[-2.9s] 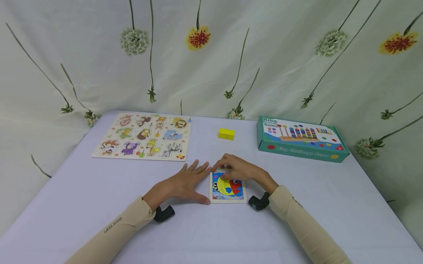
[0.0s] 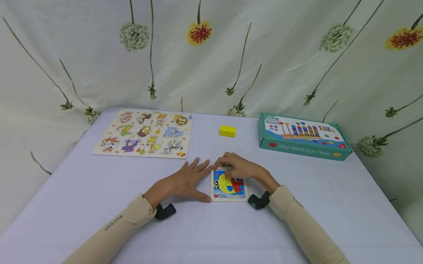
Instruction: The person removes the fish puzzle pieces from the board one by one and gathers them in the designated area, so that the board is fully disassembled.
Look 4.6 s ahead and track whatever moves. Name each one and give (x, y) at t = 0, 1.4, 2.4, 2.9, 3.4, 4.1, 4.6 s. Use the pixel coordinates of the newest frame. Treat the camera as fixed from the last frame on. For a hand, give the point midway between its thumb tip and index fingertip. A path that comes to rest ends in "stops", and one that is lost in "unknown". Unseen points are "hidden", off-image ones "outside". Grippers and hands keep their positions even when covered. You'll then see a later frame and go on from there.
blue puzzle piece with yellow corner: (219, 175) (219, 174) (219, 173) (219, 173) (219, 173) (221, 170) (242, 173)
right hand: (211, 172) (211, 172) (211, 171) (210, 171) (211, 170) (213, 165) (235, 169)

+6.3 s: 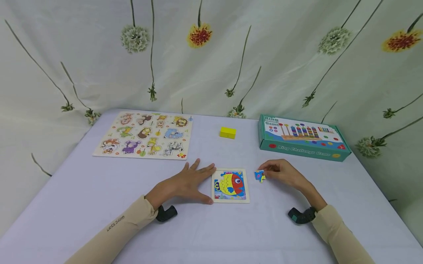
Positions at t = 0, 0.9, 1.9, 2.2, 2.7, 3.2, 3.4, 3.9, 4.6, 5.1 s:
right hand: (253, 172) (253, 170) (236, 166) (224, 170) (218, 174) stops

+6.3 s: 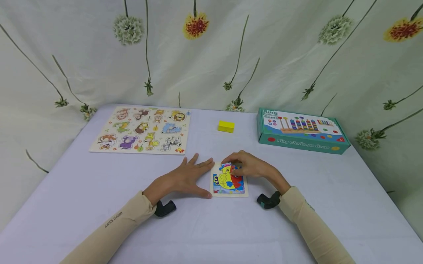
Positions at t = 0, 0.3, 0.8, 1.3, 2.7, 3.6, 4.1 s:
yellow and red puzzle piece: (227, 167) (226, 166) (227, 163) (248, 156) (271, 168) stops
right hand: (218, 168) (218, 166) (221, 163) (241, 157) (265, 168) stops

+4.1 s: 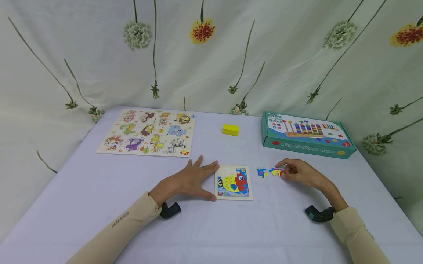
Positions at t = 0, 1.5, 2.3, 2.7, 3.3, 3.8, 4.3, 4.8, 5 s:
right hand: (270, 172) (247, 165) (231, 174) (232, 176) (232, 177) (232, 177) (232, 172) stops

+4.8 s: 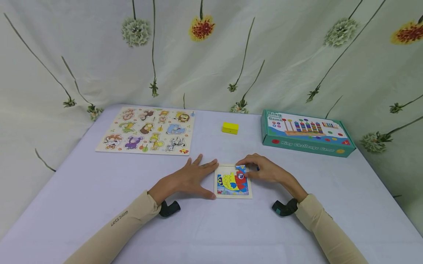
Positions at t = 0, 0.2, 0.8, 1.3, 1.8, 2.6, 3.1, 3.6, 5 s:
blue and red puzzle piece: (241, 169) (241, 169) (246, 163) (270, 162) (287, 166) (291, 171) (291, 171) (290, 171) hidden
right hand: (231, 170) (231, 169) (238, 163) (261, 162) (278, 165) (283, 170) (282, 170) (282, 170) (253, 159)

